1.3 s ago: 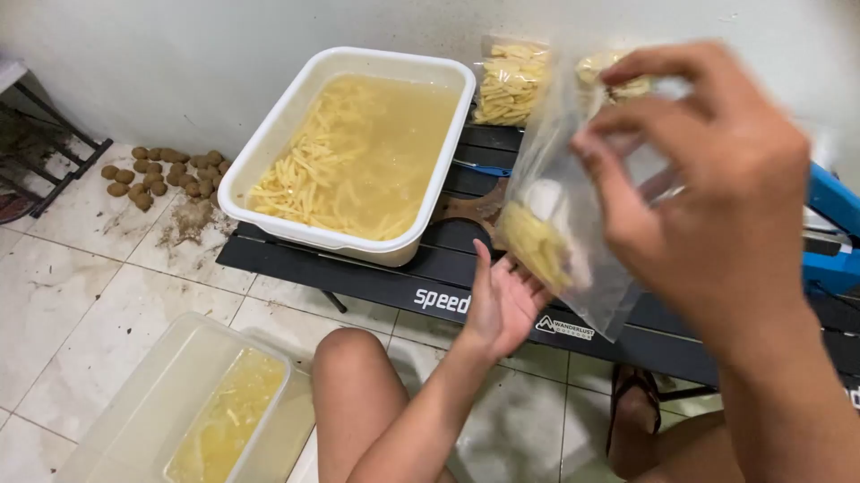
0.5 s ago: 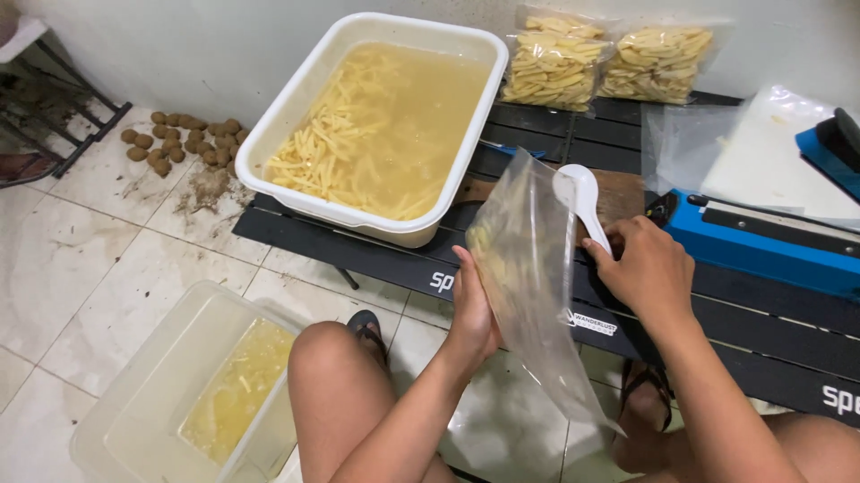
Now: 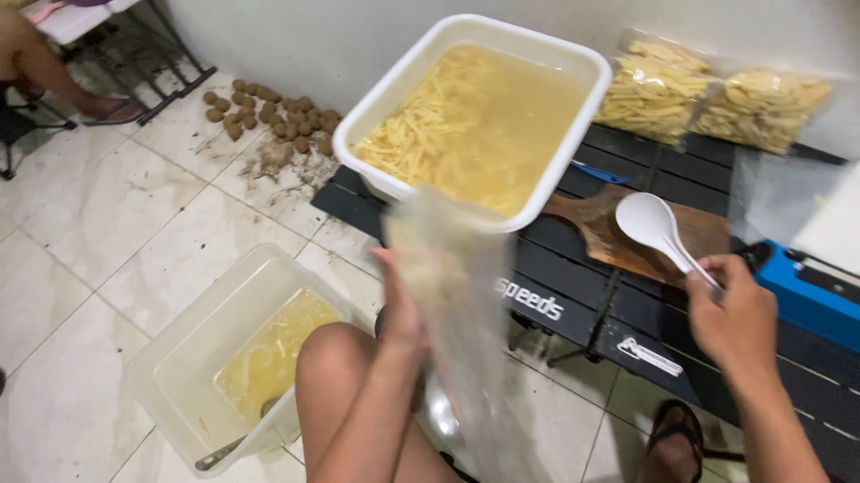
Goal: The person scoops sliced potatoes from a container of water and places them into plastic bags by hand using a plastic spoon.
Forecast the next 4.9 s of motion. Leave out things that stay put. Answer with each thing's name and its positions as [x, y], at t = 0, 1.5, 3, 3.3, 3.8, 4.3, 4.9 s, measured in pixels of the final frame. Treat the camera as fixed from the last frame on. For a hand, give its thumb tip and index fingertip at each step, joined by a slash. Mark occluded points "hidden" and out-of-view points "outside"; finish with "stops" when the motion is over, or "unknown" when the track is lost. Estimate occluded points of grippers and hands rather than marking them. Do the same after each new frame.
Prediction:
clear plastic bag with potato strips: [454, 322] [269, 179] [261, 178] [261, 174] [262, 171] stops
white plastic spoon: [664, 237] [507, 86] [522, 145] [500, 163] [485, 161] [493, 167] [501, 163]
spoonful of potato strips: hidden hidden hidden hidden [435, 170] [445, 182] [455, 173]
left hand: [374, 256]/[429, 244] [192, 207]/[248, 182] [213, 209]/[262, 189] [217, 208]/[270, 185] [223, 203]/[261, 180] [219, 207]/[271, 184] [218, 208]/[267, 185]
right hand: [699, 278]/[702, 270] [530, 73]/[545, 75] [561, 117]/[559, 112] [513, 143]/[525, 151] [503, 147]/[509, 160] [513, 150]/[522, 152] [525, 147]/[534, 150]

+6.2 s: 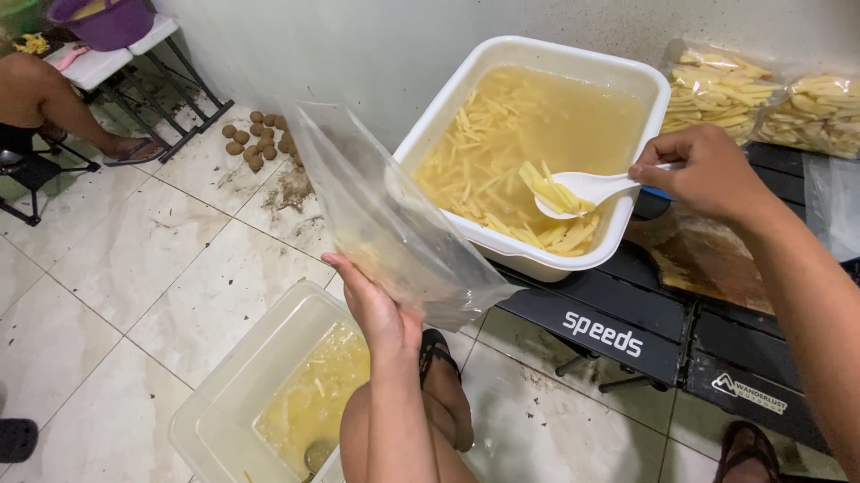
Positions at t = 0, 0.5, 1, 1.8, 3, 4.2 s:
clear plastic bag with potato strips: [392, 228] [474, 243] [489, 252] [500, 252] [486, 249] [707, 306]
white plastic spoon: [594, 186] [660, 160] [637, 182] [634, 180] [479, 218] [717, 271]
spoonful of potato strips: [552, 190] [607, 164] [566, 197] [566, 194] [458, 278] hidden
left hand: [325, 264]/[363, 233] [373, 265]/[414, 249] [384, 268]/[420, 254] [394, 264]/[425, 252] [420, 276]/[451, 259] [550, 300]/[596, 290]
right hand: [640, 176]/[642, 182] [724, 135]/[720, 141] [693, 154]/[691, 169] [684, 155]/[693, 171] [519, 170]/[514, 162] [821, 233]/[828, 258]

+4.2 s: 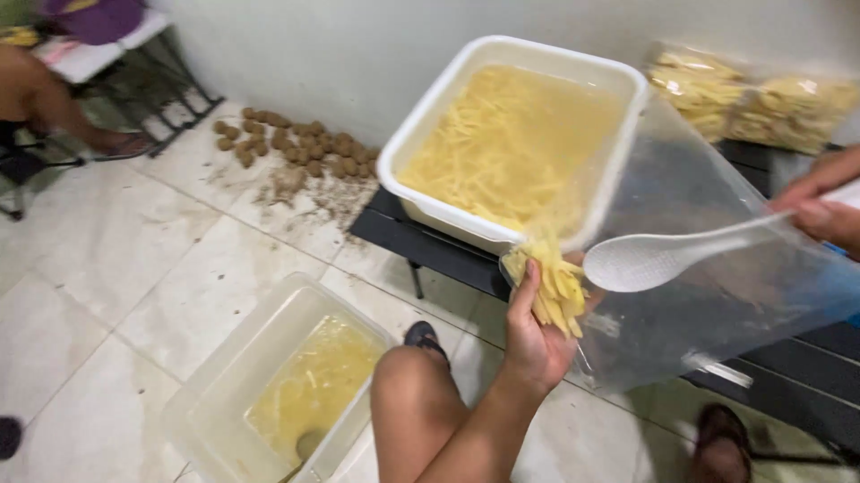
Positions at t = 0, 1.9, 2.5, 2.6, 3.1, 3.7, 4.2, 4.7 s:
clear plastic bag with potato strips: [665, 262] [815, 340] [803, 349] [802, 349] [801, 344] [821, 348] [818, 339] [825, 332]
white plastic spoon: [685, 251] [772, 351] [804, 309] [800, 309] [802, 307] [792, 327] [783, 351] [789, 369]
left hand: [526, 263]/[568, 253] [665, 291]/[691, 295] [664, 296]/[699, 307] [663, 297]/[698, 308] [677, 303]/[696, 314] [681, 300]/[708, 313] [679, 290]/[691, 290] [698, 307]/[690, 278]
right hand: [777, 212]/[783, 235] [859, 377]/[851, 367] [851, 318]/[845, 302] [845, 310]/[839, 298] [851, 295]/[852, 289] [859, 348]/[838, 330] outside/[847, 357] outside

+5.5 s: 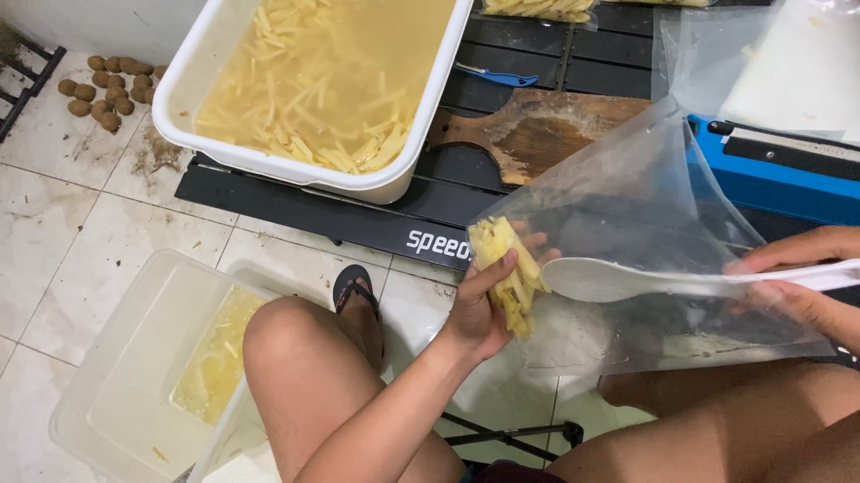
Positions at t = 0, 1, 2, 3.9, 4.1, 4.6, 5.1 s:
clear plastic bag with potato strips: [634, 262] [607, 246] [631, 258] [48, 221] [94, 211] [134, 190] [177, 182]
white plastic spoon: [658, 282] [617, 299] [634, 228] [681, 60] [489, 83] [371, 129] [360, 112]
left hand: [512, 258]/[520, 225] [495, 237]/[519, 226] [519, 247]/[541, 233] [88, 286]/[131, 222] [50, 285]/[107, 216] [50, 272]/[91, 231] [67, 257]/[138, 221]
right hand: [760, 293]/[729, 270] [694, 284]/[666, 277] [711, 214]/[688, 198] [747, 154]/[732, 121] [562, 111]/[537, 74] [403, 53]/[384, 69] [363, 83]/[381, 75]

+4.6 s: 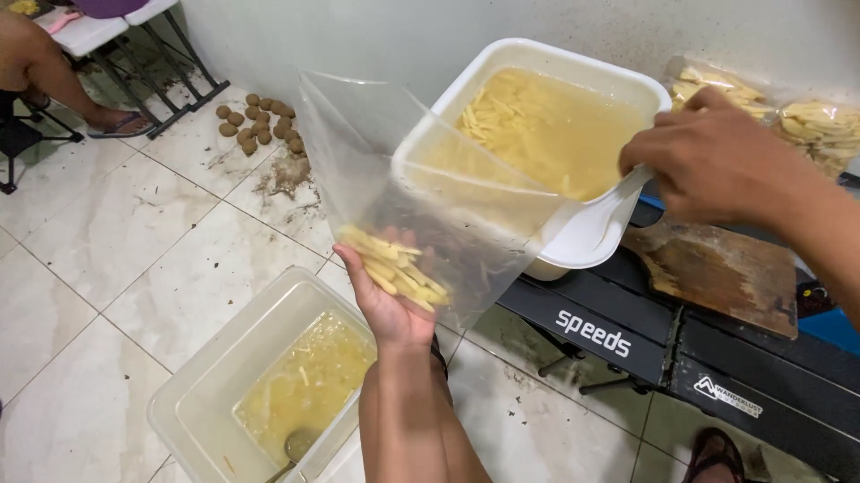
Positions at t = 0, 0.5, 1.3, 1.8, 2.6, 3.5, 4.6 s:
clear plastic bag with potato strips: [423, 208] [431, 209] [418, 208] [411, 204] [413, 206] [397, 207] [398, 210]
white plastic spoon: [602, 212] [575, 195] [585, 210] [617, 170] [570, 215] [576, 166] [554, 198]
right hand: [667, 166]/[636, 171] [592, 174]/[604, 173] [605, 193]/[603, 189] [672, 154]/[681, 164] [609, 204]/[607, 204] [617, 156]/[615, 166] [592, 184]/[590, 197]

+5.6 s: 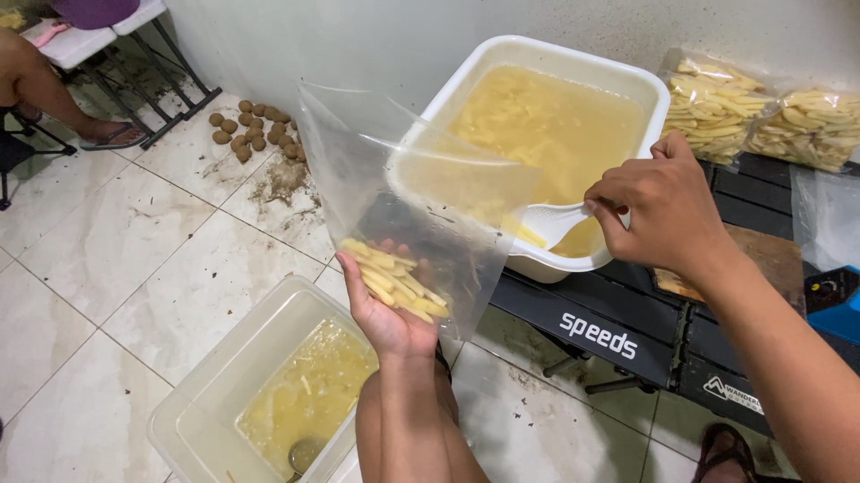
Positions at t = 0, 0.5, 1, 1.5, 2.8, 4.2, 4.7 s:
clear plastic bag with potato strips: [414, 215] [418, 216] [427, 217] [433, 214] [466, 237] [514, 248] [486, 249]
white plastic spoon: [564, 219] [570, 220] [562, 208] [566, 211] [628, 178] [578, 200] [515, 252]
spoonful of potato strips: hidden hidden [529, 224] [522, 228] [583, 189] [526, 232] [475, 288]
left hand: [339, 261]/[368, 245] [335, 262]/[366, 241] [329, 263]/[365, 242] [334, 258]/[371, 242] [352, 253]/[389, 238] [408, 247]/[439, 241] [397, 249]/[426, 243]
right hand: [601, 197]/[596, 203] [607, 202]/[601, 203] [605, 194]/[600, 199] [608, 195]/[603, 193] [680, 159]/[665, 170] [639, 180]/[625, 170] [558, 240]/[569, 230]

